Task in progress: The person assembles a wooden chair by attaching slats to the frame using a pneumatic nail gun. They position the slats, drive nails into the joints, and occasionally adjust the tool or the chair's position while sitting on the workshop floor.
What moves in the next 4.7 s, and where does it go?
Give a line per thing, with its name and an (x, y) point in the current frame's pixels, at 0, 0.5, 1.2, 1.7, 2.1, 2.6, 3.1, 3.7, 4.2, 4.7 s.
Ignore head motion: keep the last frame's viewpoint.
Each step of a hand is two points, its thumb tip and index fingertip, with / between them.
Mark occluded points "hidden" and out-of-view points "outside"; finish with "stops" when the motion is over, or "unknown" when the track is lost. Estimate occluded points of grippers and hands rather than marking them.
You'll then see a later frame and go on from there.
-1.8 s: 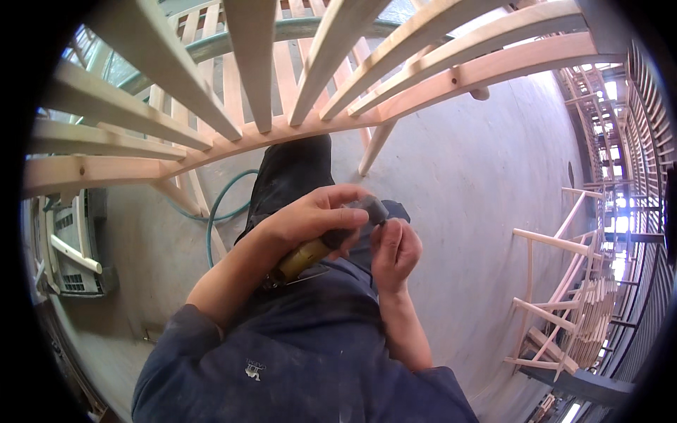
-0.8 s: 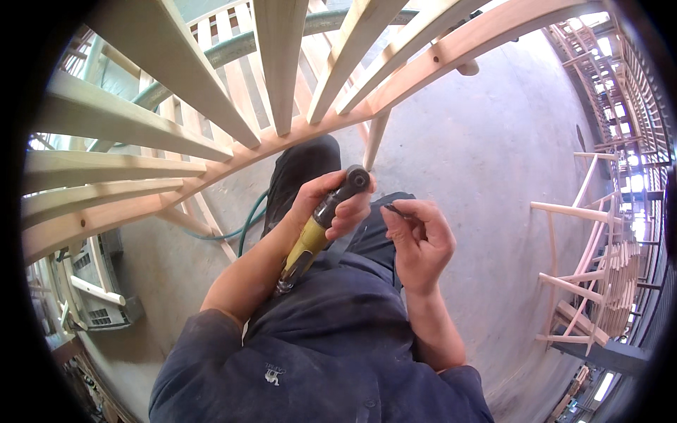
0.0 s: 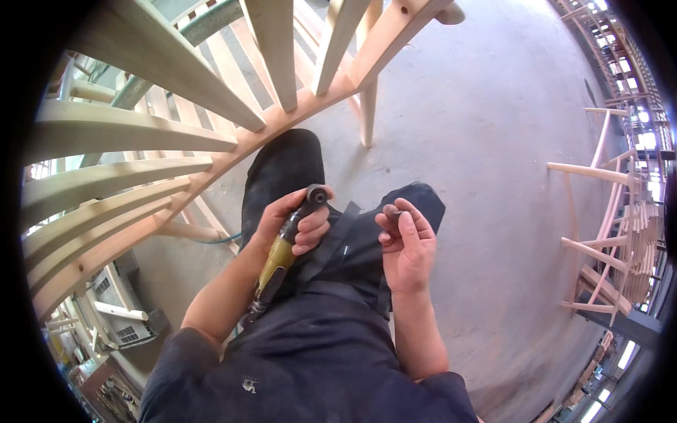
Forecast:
yellow and black pneumatic angle driver: (282, 252) (304, 266) (307, 267) (306, 269) (300, 270) (294, 278) (238, 285) (255, 325) (268, 321) (271, 310)
teal air hose: (228, 239) (223, 234) (229, 250) (224, 248) (218, 243) (205, 239) (173, 228) (189, 328) (249, 345) (261, 331)
small bunch of dark screws: (395, 213) (380, 220) (385, 227) (386, 232) (382, 238) (378, 246) hidden hidden hidden hidden
left hand: (301, 190)/(332, 196) (339, 205)/(363, 235) (348, 209)/(366, 242) (349, 210)/(367, 245) (347, 212)/(364, 248) (343, 221)/(359, 256) (259, 249)/(295, 245) (235, 289)/(227, 284) (262, 316)/(248, 317) (272, 306)/(259, 308)
right hand: (408, 215)/(399, 204) (393, 225)/(385, 211) (391, 234)/(395, 211) (391, 240)/(392, 216) (386, 246)/(388, 223) (383, 254)/(383, 231) (442, 199)/(421, 186) (419, 36)/(459, 23) (435, 23)/(455, 4) (449, 24)/(464, 6)

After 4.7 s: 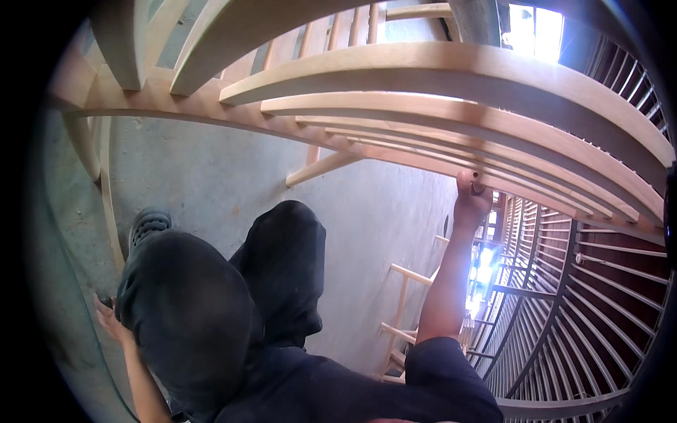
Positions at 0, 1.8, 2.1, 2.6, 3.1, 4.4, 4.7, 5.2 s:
yellow and black pneumatic angle driver: (108, 305) hidden hidden hidden (67, 248) (116, 249) stops
right hand: (460, 175)/(472, 171) (425, 128)/(438, 120) (412, 194)/(419, 185) (295, 395)/(296, 391) outside/(236, 421) (205, 405)/(208, 402) (205, 404)/(208, 401) (204, 400)/(206, 396)

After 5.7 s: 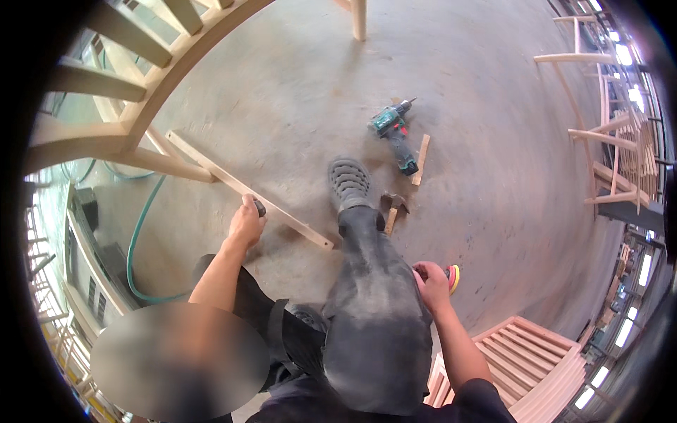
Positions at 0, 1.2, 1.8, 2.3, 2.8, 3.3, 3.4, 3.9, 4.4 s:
yellow and black pneumatic angle driver: (259, 209) (236, 240) (233, 254) (228, 253) (171, 271) (183, 359) (186, 373) (194, 380) (193, 368)
teal air hose: (132, 243) (144, 264) (175, 263) (160, 281) (104, 257) (106, 305) (124, 329) (172, 348) (173, 332)
small bunch of dark screws: hidden hidden hidden hidden hidden (131, 317) (134, 329) (141, 328) (148, 327)
left hand: (265, 218)/(253, 202) (260, 222)/(244, 209) (260, 233)/(247, 222) (260, 236)/(245, 229) (185, 263)/(165, 260) (128, 363)/(146, 343) (131, 373)/(146, 365) (135, 382)/(154, 383) (134, 372)/(149, 369)
right hand: (415, 274)/(418, 267) (370, 103)/(370, 103) (331, 25)/(338, 18) (332, 19)/(335, 23) (212, 135)/(217, 151) (114, 308)/(129, 311) (122, 325)/(136, 324) (134, 332)/(149, 329) (137, 325)/(146, 324)

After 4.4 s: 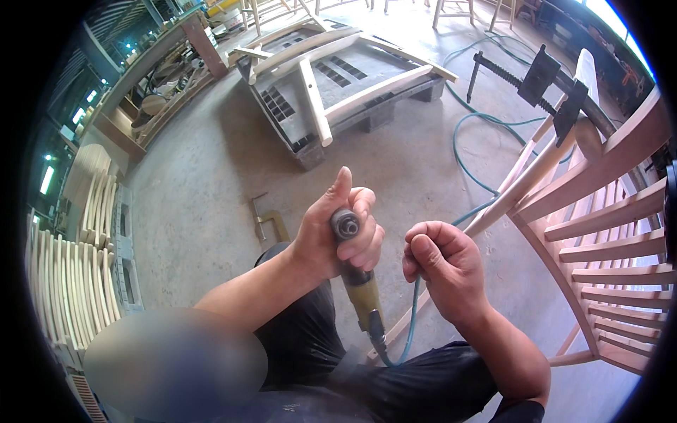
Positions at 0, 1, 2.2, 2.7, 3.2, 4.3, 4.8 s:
yellow and black pneumatic angle driver: (361, 290) (368, 280) (380, 276) (369, 260) (374, 266) hidden (607, 397)
teal air hose: (416, 296) (389, 281) (403, 268) (412, 181) (425, 180) hidden outside
small bunch of dark screws: (409, 247) (379, 208) (392, 214) (398, 219) (410, 217) hidden hidden
left hand: (338, 169)/(358, 219) (358, 155)/(374, 201) (364, 160)/(386, 202) (358, 163)/(381, 203) (365, 165)/(407, 204) unknown
right hand: (419, 239)/(406, 238) (390, 225)/(376, 196) (402, 225)/(402, 214) (399, 225)/(408, 208) (402, 225)/(420, 197) outside (592, 411)/(585, 413)

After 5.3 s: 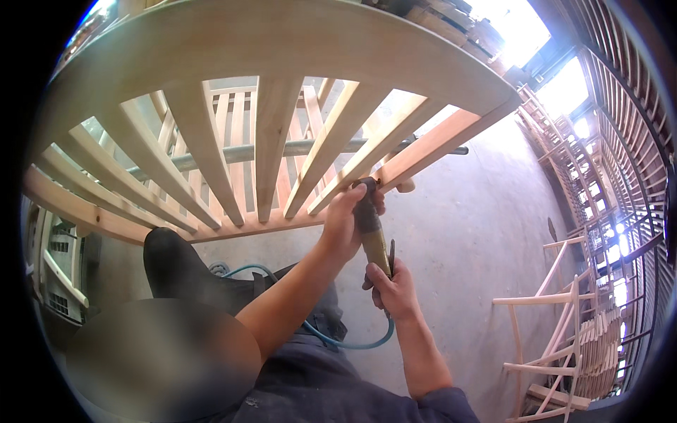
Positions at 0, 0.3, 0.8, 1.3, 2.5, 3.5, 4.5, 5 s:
teal air hose: (338, 344) (336, 339) (335, 338) (338, 325) (324, 313) (313, 314) (309, 301) (309, 305)
left hand: (362, 182)/(372, 181) (361, 184)/(374, 188) (388, 229)/(385, 229) (387, 250)/(387, 243) (380, 206)/(374, 207) (382, 196)/(380, 205) (377, 203)/(377, 209) (376, 201)/(376, 206)
right hand: (370, 264)/(373, 270) (367, 264)/(367, 268) (381, 260)/(366, 269) (424, 157)/(396, 155) (373, 268)/(349, 265) (403, 241)/(358, 264) (394, 241)/(352, 263) (396, 240)/(352, 264)

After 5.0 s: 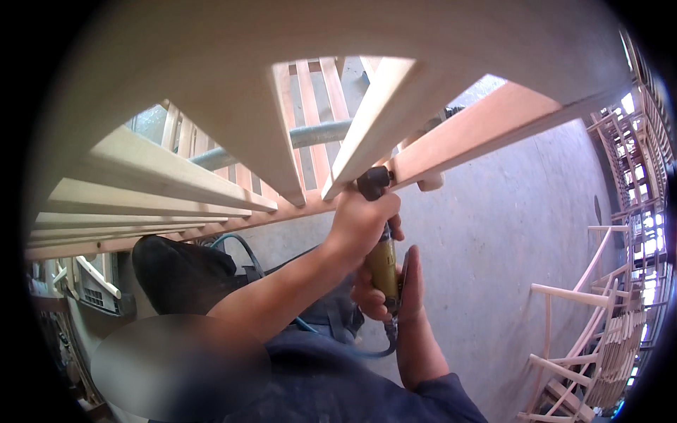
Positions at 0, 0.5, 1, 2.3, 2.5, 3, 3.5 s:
yellow and black pneumatic angle driver: (381, 257) (389, 268) (355, 311) (290, 364) (286, 368) (195, 378) (130, 357)
teal air hose: (305, 325) (319, 328) (313, 345) (209, 306) (205, 307) outside (82, 320)
left hand: (395, 199)/(395, 205) (392, 217)/(392, 200) (327, 225)/(361, 256) (242, 280)/(270, 319) (238, 287)/(266, 324) (130, 325)/(139, 329) (94, 354)/(93, 333)
right hand: (421, 244)/(364, 273) (431, 245)/(371, 282) (386, 304)/(369, 297) (336, 326)/(336, 315) (333, 332)/(337, 325) (286, 312)/(283, 317) (216, 326)/(219, 323)

